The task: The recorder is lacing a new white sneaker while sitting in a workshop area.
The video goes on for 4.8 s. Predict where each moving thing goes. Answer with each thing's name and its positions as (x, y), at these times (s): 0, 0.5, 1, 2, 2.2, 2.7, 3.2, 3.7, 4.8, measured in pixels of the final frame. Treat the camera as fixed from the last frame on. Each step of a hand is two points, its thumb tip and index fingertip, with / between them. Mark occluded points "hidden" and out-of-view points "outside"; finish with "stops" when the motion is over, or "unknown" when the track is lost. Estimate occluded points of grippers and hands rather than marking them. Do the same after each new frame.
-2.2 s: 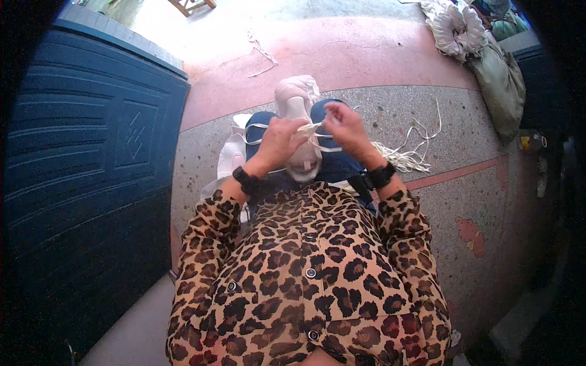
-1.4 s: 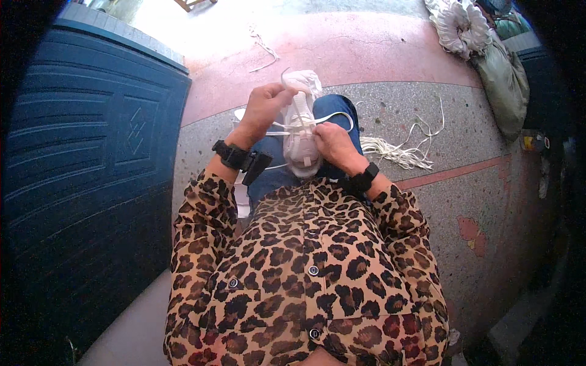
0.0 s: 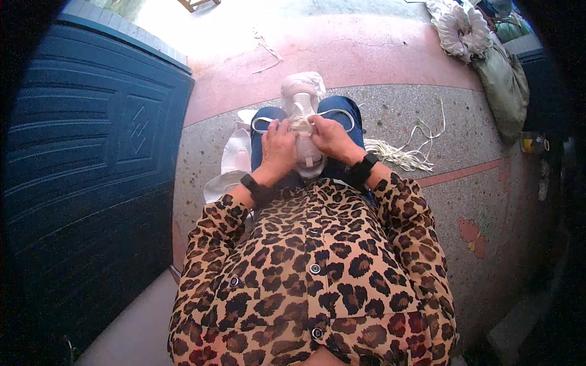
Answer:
white shoelace: (305, 126) (303, 126) (305, 129) (316, 133) (316, 133) (314, 133) (308, 131) stops
left hand: (291, 145)/(295, 137) (293, 141)/(290, 139) (264, 121)/(264, 117) (282, 124)/(280, 124) (291, 130)/(289, 130) (292, 142)/(287, 142) (287, 147)/(283, 149) (199, 166)/(198, 169) (272, 137)/(275, 130)
right hand: (314, 134)/(310, 121) (306, 138)/(310, 135) (345, 117)/(337, 118) (453, 135)/(445, 130) (474, 151)/(467, 146) (439, 129)/(436, 133) (334, 115)/(332, 112) (328, 133)/(329, 128) (328, 142)/(327, 139)

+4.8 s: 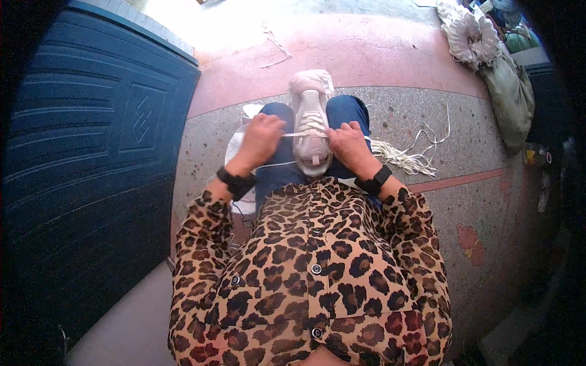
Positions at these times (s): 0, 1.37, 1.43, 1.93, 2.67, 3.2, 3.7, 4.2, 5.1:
left hand: (278, 133)/(280, 125) (288, 137)/(293, 130) (298, 138)/(302, 132) (221, 73)/(226, 71) (293, 142)/(292, 141) (296, 138)/(294, 138) (302, 143)/(296, 142) (293, 132)/(298, 128) (293, 136)/(289, 138)
right hand: (333, 141)/(333, 138) (356, 153)/(348, 145) (356, 155)/(347, 148) (337, 142)/(335, 137) (332, 139)/(333, 135) (333, 138)/(337, 140) (326, 144)/(335, 141) (332, 143)/(329, 138) (323, 128)/(322, 135)

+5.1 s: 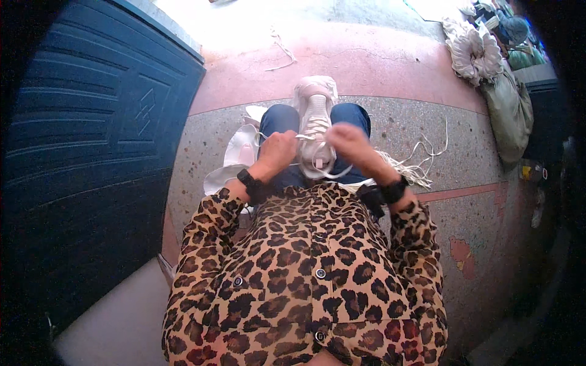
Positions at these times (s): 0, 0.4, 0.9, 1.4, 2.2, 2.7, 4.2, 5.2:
white shoelace: (314, 134) (314, 131) (323, 135) (333, 124) (316, 131) stops
left hand: (295, 140)/(291, 142) (296, 139)/(292, 141) (298, 140)/(297, 137) (336, 149)/(339, 149) (282, 148)/(286, 149) (291, 146)/(290, 147) (291, 149)/(296, 143) (210, 152)/(202, 147)
right hand: (327, 134)/(325, 141) (309, 147)/(310, 146) (437, 117)/(430, 121) (437, 91)/(425, 108) (346, 152)/(344, 150) (343, 149)/(343, 148) (335, 150)/(335, 144) (393, 126)/(395, 121)

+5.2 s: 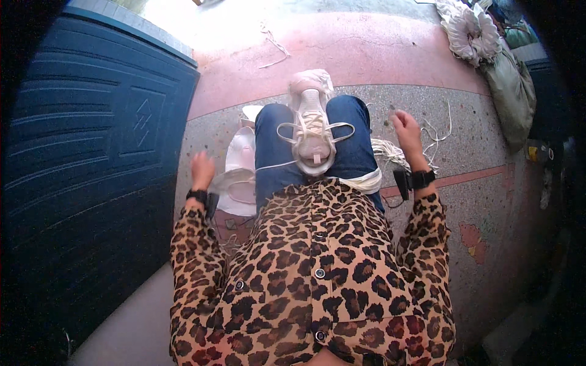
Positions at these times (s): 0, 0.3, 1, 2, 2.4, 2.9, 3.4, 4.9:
white and pink sneaker upper: (235, 191) (232, 193) (232, 193) (207, 131) (214, 130) (211, 122) (263, 113) (297, 136)
left hand: (210, 156)/(203, 152) (212, 195)/(213, 199) (224, 198)/(226, 199) (226, 95)/(218, 82) (225, 97)/(217, 84) (235, 91)/(228, 73) (257, 143)/(258, 135) (278, 178)/(275, 156)
right hand: (393, 115)/(395, 109) (336, 144)/(335, 138) (297, 145)/(297, 142) (331, 144)/(335, 135) (244, 172)/(274, 162) (235, 147)/(242, 121) (287, 118)/(285, 113) (326, 119)/(315, 114)

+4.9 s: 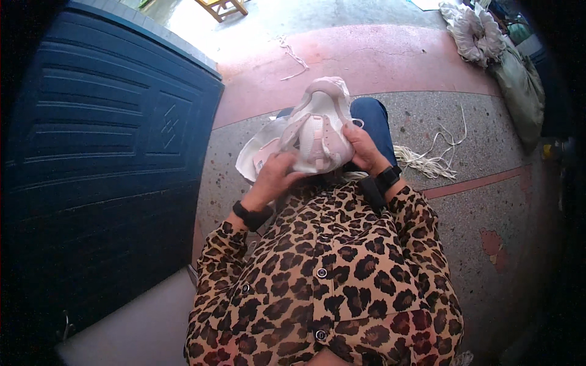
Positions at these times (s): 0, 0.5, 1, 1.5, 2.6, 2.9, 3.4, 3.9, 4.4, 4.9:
white and pink sneaker upper: (318, 130) (286, 113) (317, 120) (310, 121) (279, 103) (245, 91) (250, 91) (318, 110) (330, 124) (325, 128)
left hand: (302, 178)/(299, 158) (291, 151)/(290, 143) (322, 164)/(307, 149) (307, 164)/(299, 143) (263, 130)/(260, 115) (236, 112)/(232, 105) (243, 110)/(242, 103) (320, 152)/(314, 134) (338, 166)/(331, 154) (319, 155)/(312, 152)
right hand: (344, 125)/(334, 122) (360, 140)/(353, 156) (341, 144)/(329, 155) (335, 135)/(324, 143) (325, 97)/(316, 105) (307, 86)/(309, 85) (378, 82)/(374, 82) (346, 102)/(335, 102) (346, 140)/(354, 133) (343, 142)/(349, 141)

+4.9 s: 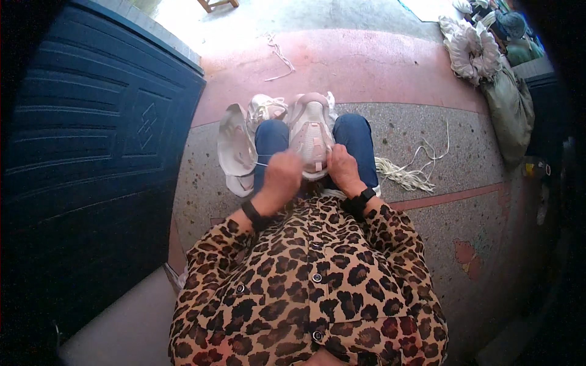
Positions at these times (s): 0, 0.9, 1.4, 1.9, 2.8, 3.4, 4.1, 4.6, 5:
white shoelace: hidden hidden hidden hidden (343, 189) (320, 188) (339, 168) (365, 168) (321, 169)
left hand: (302, 167)/(296, 163) (293, 161)/(288, 161) (299, 168)/(298, 165) (298, 177)/(301, 175) (337, 188)/(336, 185) (314, 187)/(315, 185) (331, 181)/(332, 177) (321, 196)/(320, 193) (323, 152)/(327, 160)
right hand: (328, 155)/(334, 154) (321, 160)/(324, 151) (323, 169)/(324, 164) (328, 181)/(323, 178) (350, 196)/(349, 189) (329, 199)/(327, 192) (349, 165)/(351, 159) (379, 150)/(379, 146) (320, 167)/(326, 166)

